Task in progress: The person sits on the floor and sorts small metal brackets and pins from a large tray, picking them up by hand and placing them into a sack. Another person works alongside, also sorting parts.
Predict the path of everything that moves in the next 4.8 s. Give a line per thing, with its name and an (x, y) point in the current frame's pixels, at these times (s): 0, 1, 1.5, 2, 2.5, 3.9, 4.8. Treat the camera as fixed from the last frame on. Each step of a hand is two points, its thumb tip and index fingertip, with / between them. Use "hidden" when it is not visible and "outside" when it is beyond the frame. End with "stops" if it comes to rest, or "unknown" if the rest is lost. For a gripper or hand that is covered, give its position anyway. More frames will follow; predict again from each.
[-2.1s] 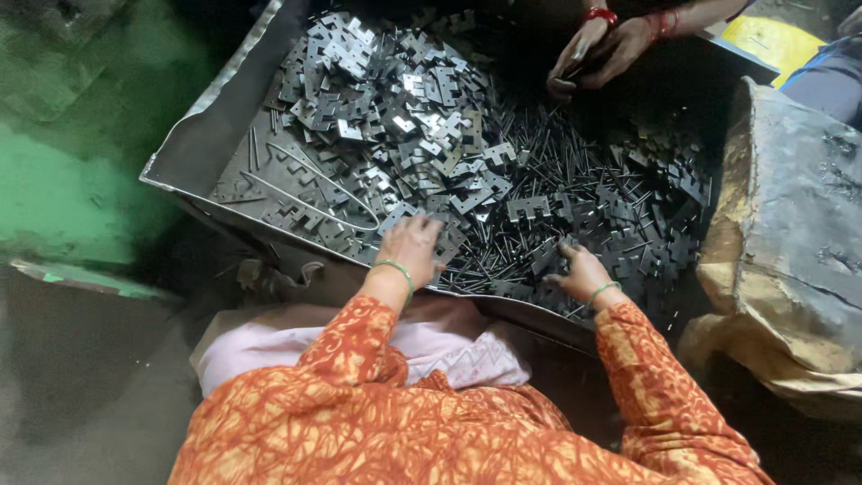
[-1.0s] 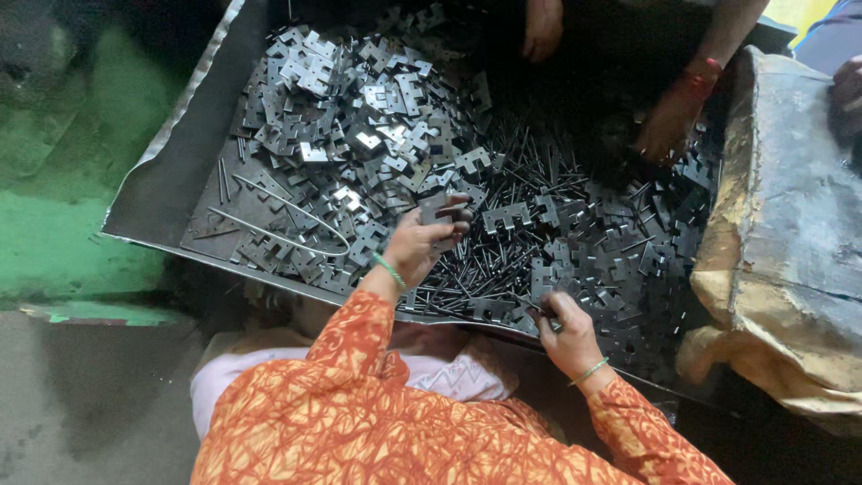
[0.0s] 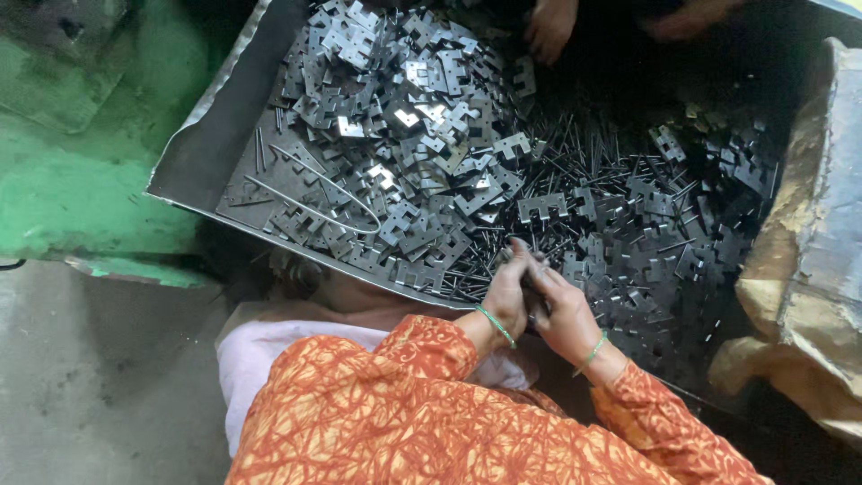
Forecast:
notched metal hinge plate: (519, 264) outside stops
notched metal hinge plate: (531, 280) outside stops
notched metal hinge plate: hidden (441, 215) (456, 219) (469, 224) (561, 263) outside outside
notched metal hinge plate: hidden (591, 263) (633, 283) (609, 272) (570, 270) hidden hidden
left hand: (529, 239)/(541, 246) (440, 197)/(458, 194) (557, 260)/(542, 252) (471, 197)/(476, 203) (581, 265)/(564, 254) (487, 229)/(492, 199) (526, 295)/(518, 276)
right hand: (536, 292)/(530, 256) (567, 278)/(583, 259) (618, 290)/(622, 267) (618, 274)/(622, 263) (568, 290)/(575, 256) (604, 316)/(593, 303) (601, 288)/(601, 275)

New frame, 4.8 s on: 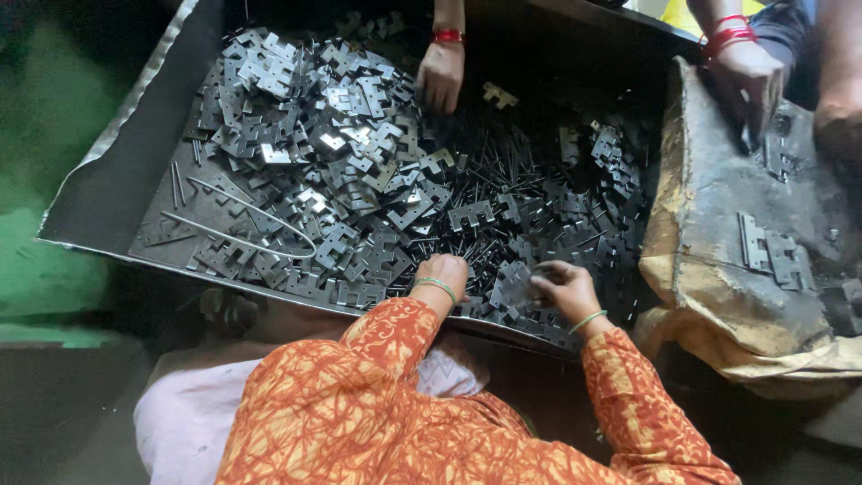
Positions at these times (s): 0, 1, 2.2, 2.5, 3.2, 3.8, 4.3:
notched metal hinge plate: hidden (464, 241) (553, 251) (853, 241) hidden hidden hidden
notched metal hinge plate: (547, 273) (558, 293) (559, 256) hidden hidden hidden hidden
notched metal hinge plate: hidden hidden hidden hidden (379, 230) (424, 250) (444, 270)
notched metal hinge plate: hidden hidden hidden hidden (503, 290) (540, 262) (456, 267)
left hand: (464, 293)/(455, 276) (465, 245)/(459, 242) (418, 264)/(401, 242) (381, 286)/(387, 238) (404, 218)/(411, 203) (426, 252)/(418, 246) (430, 238)/(461, 251)
right hand: (529, 276)/(528, 264) (539, 293)/(547, 281) (573, 268)/(565, 242) (832, 240)/outside (488, 311)/(498, 290) (537, 277)/(532, 255) (479, 292)/(449, 276)

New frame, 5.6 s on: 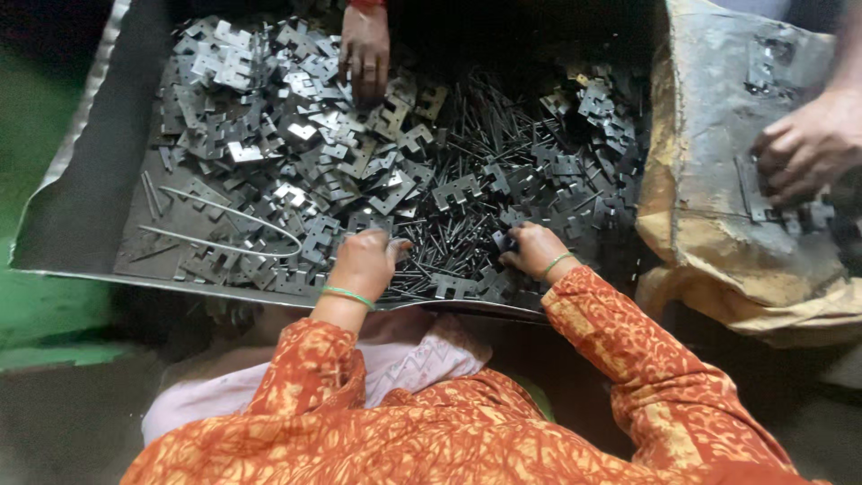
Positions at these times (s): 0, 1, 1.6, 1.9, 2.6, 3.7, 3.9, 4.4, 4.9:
notched metal hinge plate: (373, 224) (341, 223) (393, 236) (431, 252) (823, 180) (781, 195) (781, 195) hidden hidden
notched metal hinge plate: (505, 240) hidden (506, 209) (445, 257) (825, 187) hidden hidden hidden hidden
notched metal hinge plate: hidden hidden hidden hidden hidden (429, 213) (441, 220) (376, 219) (566, 183)
notched metal hinge plate: hidden hidden hidden hidden hidden (536, 214) (527, 231) (527, 218) (575, 193)
left hand: (399, 243)/(386, 242) (333, 223)/(319, 187) (393, 220)/(409, 216) (420, 220)/(450, 234) (394, 232)/(389, 221) (425, 214)/(426, 208) (434, 217)/(433, 216) (398, 192)/(404, 187) (435, 268)/(434, 229)
right hand: (493, 256)/(501, 229) (490, 226)/(455, 214) (509, 226)/(504, 203) (455, 281)/(448, 254) (800, 194)/(851, 153) (516, 221)/(515, 207) (529, 213)/(536, 206) (534, 229)/(532, 205) (587, 211)/(586, 190)

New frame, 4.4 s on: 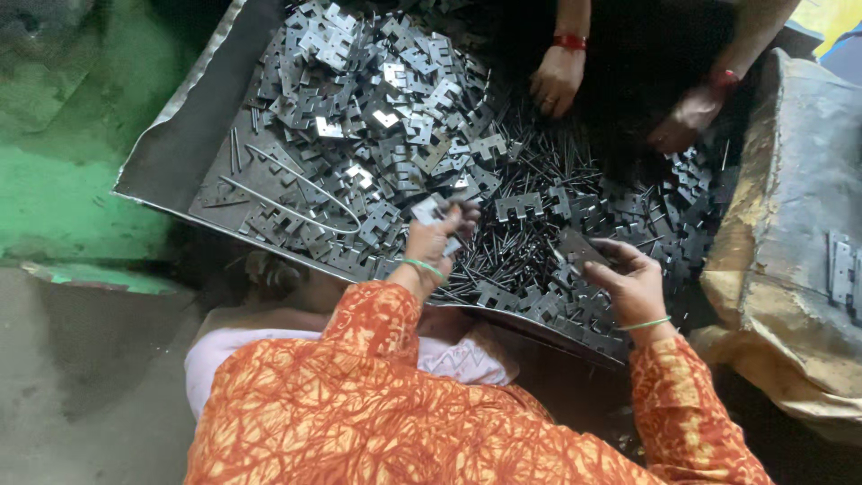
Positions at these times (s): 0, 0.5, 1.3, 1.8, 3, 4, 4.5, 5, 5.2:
notched metal hinge plate: (435, 221) (633, 225) outside hidden hidden hidden hidden hidden hidden
notched metal hinge plate: (582, 252) (640, 237) hidden hidden hidden hidden hidden hidden hidden
notched metal hinge plate: hidden hidden (460, 187) hidden (474, 247) (496, 263) (643, 234) hidden hidden
notched metal hinge plate: hidden hidden hidden hidden (544, 244) (512, 261) (649, 240) hidden hidden
left hand: (462, 200)/(468, 197) (477, 281)/(485, 243) (449, 209)/(439, 189) (455, 270)/(449, 263) (495, 261)/(497, 236) (482, 231)/(507, 236) (418, 237)/(415, 221) (410, 239)/(407, 219) (419, 232)/(413, 210)
right hand: (587, 264)/(589, 240) (650, 258)/(652, 236) (577, 279)/(577, 257) (544, 317)/(549, 288) (543, 268)/(531, 258) (514, 269)/(512, 238) (653, 253)/(666, 224) (713, 250)/(729, 217) (554, 232)/(553, 205)

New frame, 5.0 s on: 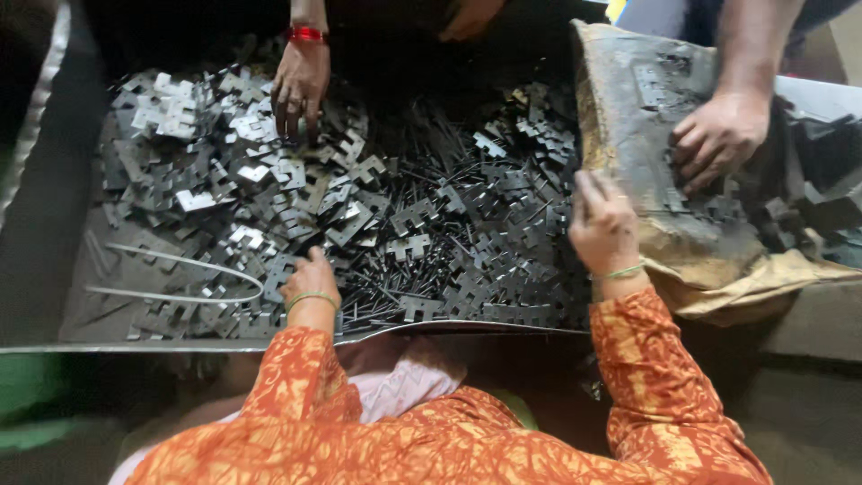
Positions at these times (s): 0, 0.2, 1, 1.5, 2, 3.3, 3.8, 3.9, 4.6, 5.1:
notched metal hinge plate: hidden hidden (305, 253) (332, 254) (355, 255) (697, 188) (697, 188) (697, 188) hidden hidden
notched metal hinge plate: hidden hidden (416, 234) (477, 249) (450, 215) (709, 192) hidden hidden hidden hidden
notched metal hinge plate: hidden hidden hidden hidden hidden (338, 239) (357, 253) (360, 256) (384, 273) (675, 151)
notched metal hinge plate: hidden hidden hidden hidden hidden hidden (460, 204) (470, 205) (401, 260) (684, 154)
left hand: (322, 278)/(313, 259) (327, 269)/(314, 249) (325, 243)/(324, 236) (356, 252)/(355, 254) (372, 235)/(375, 227) (330, 241)/(341, 222) (386, 253)/(372, 252) (374, 244)/(373, 247) (366, 247)/(386, 241) (330, 302)/(331, 290)
right hand: (578, 201)/(579, 170) (450, 227)/(441, 203) (407, 255)/(408, 223) (474, 239)/(474, 235) (456, 214)/(456, 185) (513, 193)/(503, 168) (444, 194)/(444, 184) (463, 202)/(457, 185) (414, 277)/(400, 244) (681, 167)/(704, 126)

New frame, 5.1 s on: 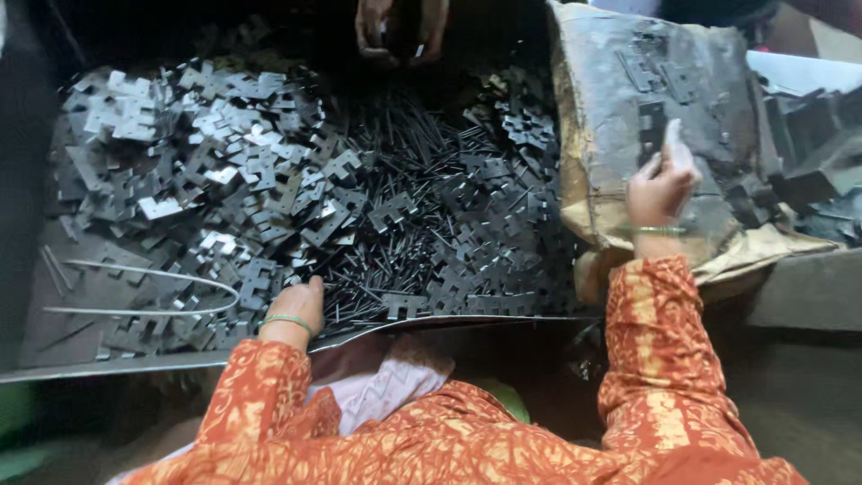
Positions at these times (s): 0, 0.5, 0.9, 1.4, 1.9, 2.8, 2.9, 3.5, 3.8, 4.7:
notched metal hinge plate: (652, 132) (652, 158) (652, 158) hidden hidden hidden hidden hidden hidden hidden
notched metal hinge plate: hidden (346, 280) (352, 265) (350, 249) (346, 250) (340, 251) (358, 254) (349, 272) (416, 258) hidden
notched metal hinge plate: hidden hidden hidden (462, 218) (477, 234) (470, 242) (469, 237) (417, 238) (429, 253) hidden
left hand: (312, 301)/(312, 289) (350, 263)/(343, 253) (375, 260)/(362, 264) (362, 251)/(352, 249) (380, 278)/(378, 284) (366, 275)/(366, 270) (373, 267)/(363, 255) (340, 245)/(348, 233) (414, 234)/(416, 232) (296, 228)/(298, 221)
right hand: (658, 147)/(679, 105) (492, 216)/(480, 190) (449, 200)/(422, 169) (467, 210)/(461, 197) (485, 238)/(474, 221) (474, 251)/(467, 232) (475, 245)/(466, 226) (434, 252)/(419, 224) (439, 260)/(424, 229) (465, 291)/(442, 277)

